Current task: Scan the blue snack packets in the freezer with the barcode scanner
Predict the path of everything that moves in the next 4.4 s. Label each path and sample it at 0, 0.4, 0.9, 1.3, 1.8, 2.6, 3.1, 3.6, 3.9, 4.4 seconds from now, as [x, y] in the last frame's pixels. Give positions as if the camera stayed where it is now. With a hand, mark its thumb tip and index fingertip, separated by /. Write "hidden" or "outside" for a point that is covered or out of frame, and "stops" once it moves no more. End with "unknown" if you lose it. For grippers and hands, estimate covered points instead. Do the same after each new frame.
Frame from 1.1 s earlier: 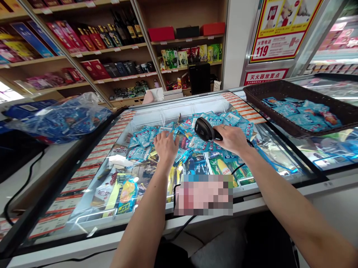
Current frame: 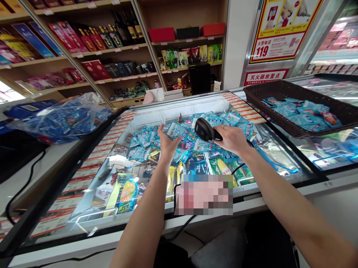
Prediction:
black barcode scanner: [206, 131] [205, 132] [204, 133] [203, 134] [202, 135] [201, 136] [201, 137] [204, 133] [206, 131] [207, 130]
blue snack packet: [175, 131] [178, 128] [179, 129] [184, 128] [185, 129] [185, 130] [185, 129] [169, 127] [166, 133] hidden
left hand: [182, 137]/[166, 125] [179, 134]/[171, 125] [178, 133]/[173, 126] [182, 134]/[181, 132] [183, 134]/[181, 131] [183, 134]/[181, 131] [183, 134]/[181, 131] [169, 133]/[162, 127] [173, 136]/[165, 126] [172, 138]/[175, 137]
right hand: [215, 139]/[214, 130] [214, 139]/[213, 131] [213, 140]/[212, 133] [213, 141]/[211, 133] [212, 142]/[211, 134] [211, 143]/[209, 135] [211, 143]/[208, 135] [214, 140]/[212, 132] [215, 139]/[214, 131] [216, 138]/[215, 129]

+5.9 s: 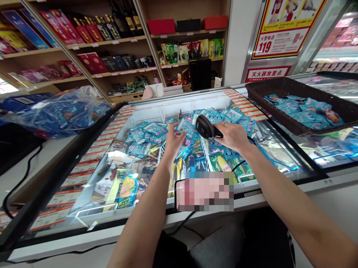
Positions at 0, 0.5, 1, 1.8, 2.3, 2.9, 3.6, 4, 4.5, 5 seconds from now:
black barcode scanner: [207, 128] [205, 130] [203, 132] [204, 133] [211, 122] [218, 118] [229, 115] [226, 116] [218, 123] [207, 120]
blue snack packet: [186, 127] [182, 127] [185, 126] [187, 127] [162, 130] [154, 128] hidden hidden hidden hidden
left hand: [185, 132]/[181, 126] [180, 127]/[178, 124] [182, 130]/[180, 123] [185, 131]/[182, 121] [168, 132]/[160, 123] [182, 133]/[182, 126] [208, 124]/[201, 116] [211, 123]/[204, 114] [202, 133]/[196, 124] [191, 139]/[184, 128]
right hand: [216, 135]/[215, 127] [215, 137]/[212, 128] [215, 138]/[211, 131] [214, 139]/[212, 132] [219, 130]/[219, 123] [224, 127]/[226, 120] [235, 123]/[237, 116] [232, 125]/[234, 118] [225, 131]/[226, 123] [215, 130]/[216, 121]

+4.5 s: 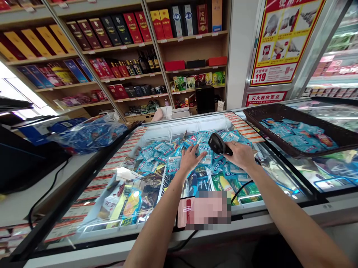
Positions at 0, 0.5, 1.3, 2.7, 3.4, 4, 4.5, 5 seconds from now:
black barcode scanner: [219, 145] [209, 142] [207, 149] [202, 156] [205, 152] [206, 151] stops
blue snack packet: hidden [188, 159] [177, 152] [183, 147] hidden hidden hidden hidden
left hand: [205, 153]/[200, 145] [195, 158]/[190, 148] [181, 155]/[175, 151] [180, 149]/[176, 145] [181, 157]/[182, 151] [194, 156]/[187, 154] [194, 154]/[187, 151] unknown
right hand: [225, 152]/[225, 145] [215, 151]/[216, 143] [214, 155]/[214, 148] [210, 162]/[209, 155] [213, 158]/[212, 151] [214, 157]/[213, 150] stops

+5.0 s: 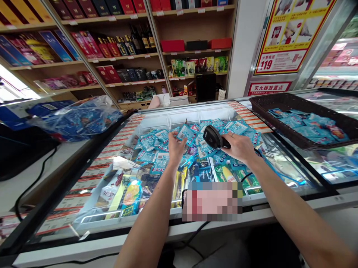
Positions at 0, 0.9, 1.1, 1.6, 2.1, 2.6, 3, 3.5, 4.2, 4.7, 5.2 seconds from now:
blue snack packet: [191, 146] [193, 136] [193, 136] [193, 136] hidden hidden hidden hidden hidden hidden hidden
blue snack packet: hidden hidden hidden hidden hidden hidden hidden [198, 143] [191, 134] [195, 135] [196, 136]

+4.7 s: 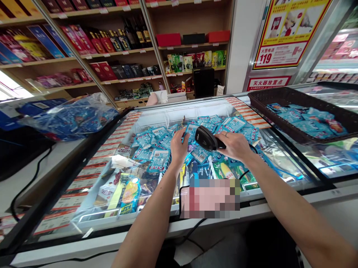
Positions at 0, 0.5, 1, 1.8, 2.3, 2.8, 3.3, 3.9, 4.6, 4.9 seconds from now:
blue snack packet: [191, 132] [192, 133] [178, 137] [178, 137] [178, 137] [178, 137] hidden hidden hidden hidden
blue snack packet: hidden hidden hidden [201, 153] [201, 153] [198, 148] [187, 130] [185, 130] [162, 134] hidden
left hand: [188, 135]/[188, 128] [190, 135]/[189, 129] [177, 137]/[173, 129] [190, 142]/[190, 141] [199, 145]/[195, 145] [203, 150]/[194, 146] [186, 134]/[182, 133] [185, 133]/[180, 132] [173, 135]/[160, 126] [190, 142]/[192, 139]

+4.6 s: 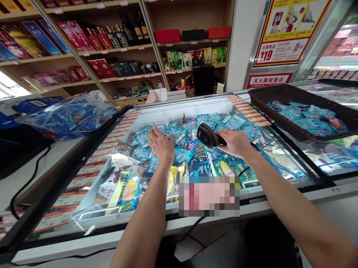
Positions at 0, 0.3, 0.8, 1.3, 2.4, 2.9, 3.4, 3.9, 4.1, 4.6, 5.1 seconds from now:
black barcode scanner: [209, 136] [211, 134] [211, 132] [211, 132] [208, 138] [206, 140] [206, 140] [212, 130] [213, 129] [211, 131] [211, 133]
blue snack packet: hidden hidden hidden [195, 131] [187, 128] [182, 127] [183, 126] [175, 133] hidden hidden hidden
left hand: [173, 133]/[159, 124] [189, 140]/[191, 137] [187, 138]/[190, 135] [197, 132]/[196, 127] unknown
right hand: [218, 144]/[217, 135] [220, 141]/[219, 133] [220, 141]/[219, 133] [221, 140]/[220, 133] [217, 145]/[216, 138] [217, 146]/[215, 139] [215, 147]/[214, 139] [220, 140]/[219, 130] [221, 138]/[221, 128] [219, 140]/[218, 131] [219, 141]/[218, 132]

